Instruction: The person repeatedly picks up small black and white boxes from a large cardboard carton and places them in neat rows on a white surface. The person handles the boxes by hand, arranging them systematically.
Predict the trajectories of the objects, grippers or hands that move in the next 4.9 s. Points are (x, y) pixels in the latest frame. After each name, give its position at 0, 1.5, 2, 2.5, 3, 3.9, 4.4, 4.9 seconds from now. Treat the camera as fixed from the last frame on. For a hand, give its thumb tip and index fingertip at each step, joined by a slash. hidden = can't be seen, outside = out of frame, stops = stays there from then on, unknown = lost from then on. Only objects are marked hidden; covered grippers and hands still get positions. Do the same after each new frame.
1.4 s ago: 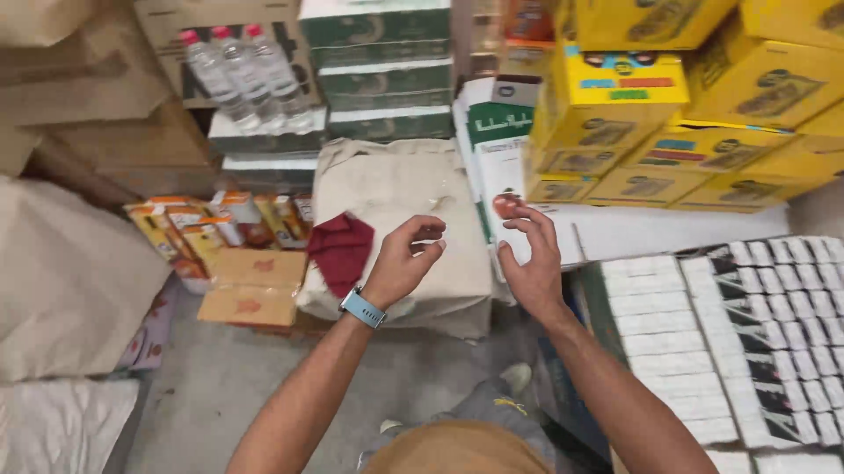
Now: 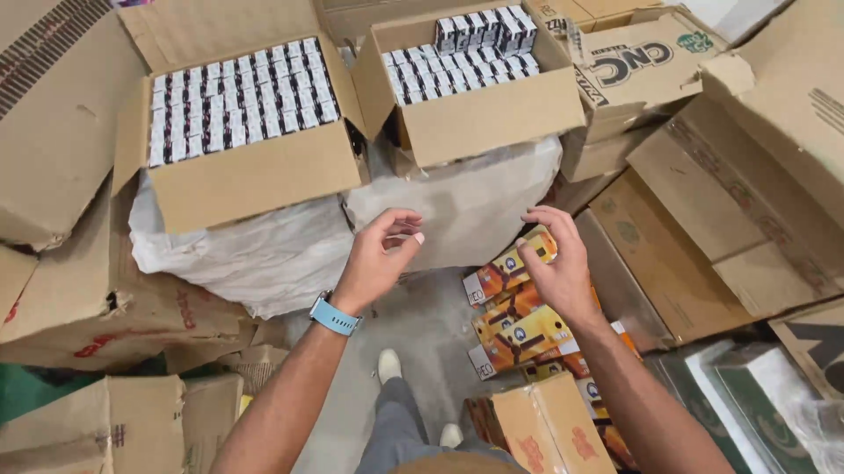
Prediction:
small black and white Appy drink box: (444, 33) (444, 15) outside (459, 141) outside outside hidden hidden
small black and white Appy drink box: (460, 30) (459, 13) outside (509, 186) outside hidden hidden hidden
left hand: (418, 240)/(420, 219) (443, 59)/(437, 32) outside (471, 152)/(488, 140) outside outside unknown
right hand: (523, 243)/(523, 218) (468, 52)/(462, 26) (496, 5)/outside (539, 192)/(526, 194) outside unknown

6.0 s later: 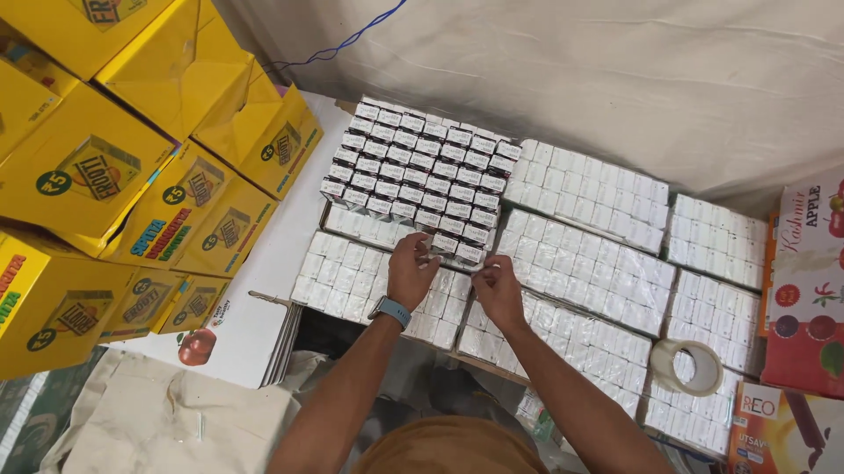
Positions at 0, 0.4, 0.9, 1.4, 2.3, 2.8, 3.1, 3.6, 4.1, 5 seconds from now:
small black and white Appy drink box: (468, 255) (481, 239) stops
left hand: (437, 257)/(426, 237) (371, 295)/(362, 278) outside outside outside unknown
right hand: (476, 277)/(485, 265) (405, 292)/(404, 286) (213, 441)/(209, 435) outside outside outside outside outside unknown

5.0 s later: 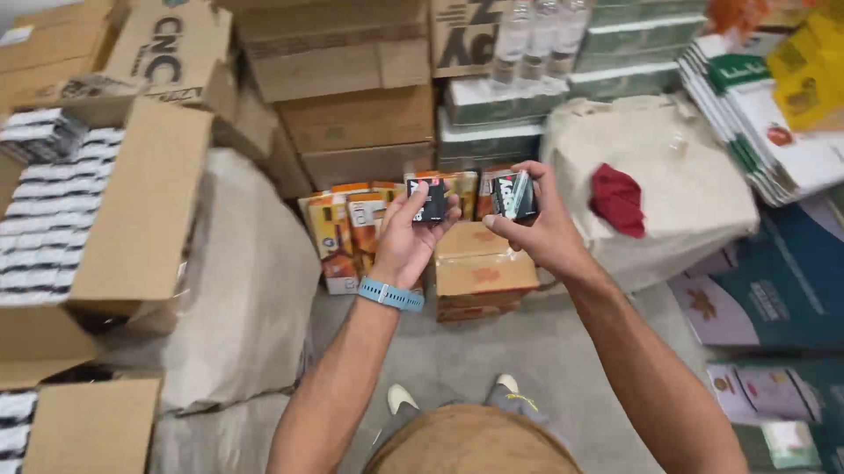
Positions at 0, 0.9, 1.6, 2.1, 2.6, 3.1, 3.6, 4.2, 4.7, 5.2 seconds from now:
small black and white Appy drink box: (426, 200) outside outside outside outside stops
small black and white Appy drink box: (514, 196) outside outside outside outside outside stops
left hand: (426, 188)/(433, 181) outside outside outside outside outside outside (629, 276)/(610, 262) (392, 321)/(377, 314) (162, 265)/(143, 257)
right hand: (489, 222)/(514, 168) outside outside outside outside outside outside (690, 200)/(687, 185) (447, 205)/(439, 188) (233, 176)/(219, 158)

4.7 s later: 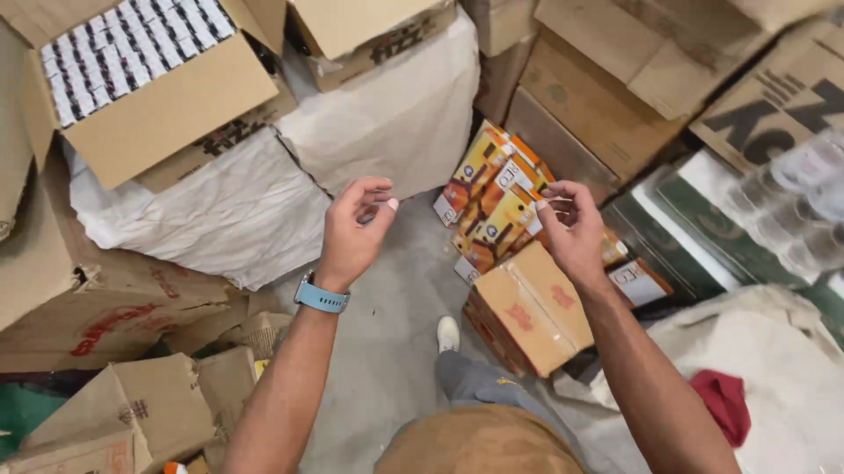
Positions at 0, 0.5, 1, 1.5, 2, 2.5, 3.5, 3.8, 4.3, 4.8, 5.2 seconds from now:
small black and white Appy drink box: hidden outside outside outside outside outside (623, 330) outside outside outside outside
small black and white Appy drink box: hidden outside outside outside outside outside (645, 435) outside outside outside outside
left hand: (393, 203)/(391, 188) (344, 28)/(342, 13) outside outside outside outside (633, 306)/(649, 339) outside outside outside outside
right hand: (541, 204)/(553, 186) (444, 26)/(451, 6) outside outside outside outside (604, 399)/(707, 419) outside outside outside outside

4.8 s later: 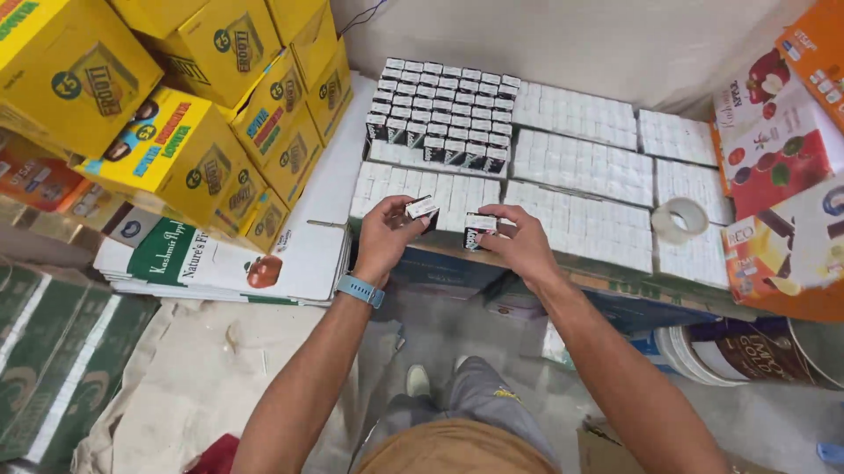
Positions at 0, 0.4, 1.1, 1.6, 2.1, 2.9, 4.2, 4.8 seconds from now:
small black and white Appy drink box: (421, 211) (389, 153) stops
small black and white Appy drink box: (480, 230) (430, 156) (406, 152) stops
left hand: (426, 221)/(416, 203) (388, 166)/(385, 146) (380, 163)/(379, 146) (389, 152)/(380, 150) (377, 149)/(363, 148) outside unknown
right hand: (475, 242)/(480, 210) (437, 164)/(433, 142) (412, 159)/(409, 145) (412, 159)/(415, 145) (406, 152)/(409, 130) outside unknown

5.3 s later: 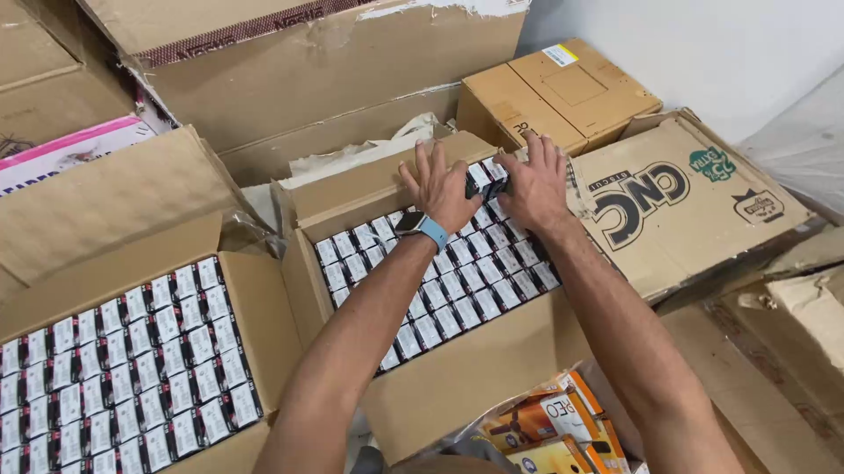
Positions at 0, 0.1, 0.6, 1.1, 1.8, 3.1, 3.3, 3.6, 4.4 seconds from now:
small black and white Appy drink box: (477, 178) (477, 176) (454, 168) (451, 357) outside hidden hidden hidden hidden
small black and white Appy drink box: (496, 171) (493, 171) (509, 175) (540, 398) outside hidden hidden hidden hidden
left hand: (480, 196)/(463, 171) (480, 197)/(463, 170) (468, 185)/(438, 158) (472, 356)/(476, 326) outside unknown
right hand: (502, 196)/(497, 162) (500, 196)/(492, 160) (500, 205)/(522, 163) (565, 378)/(544, 364) outside unknown

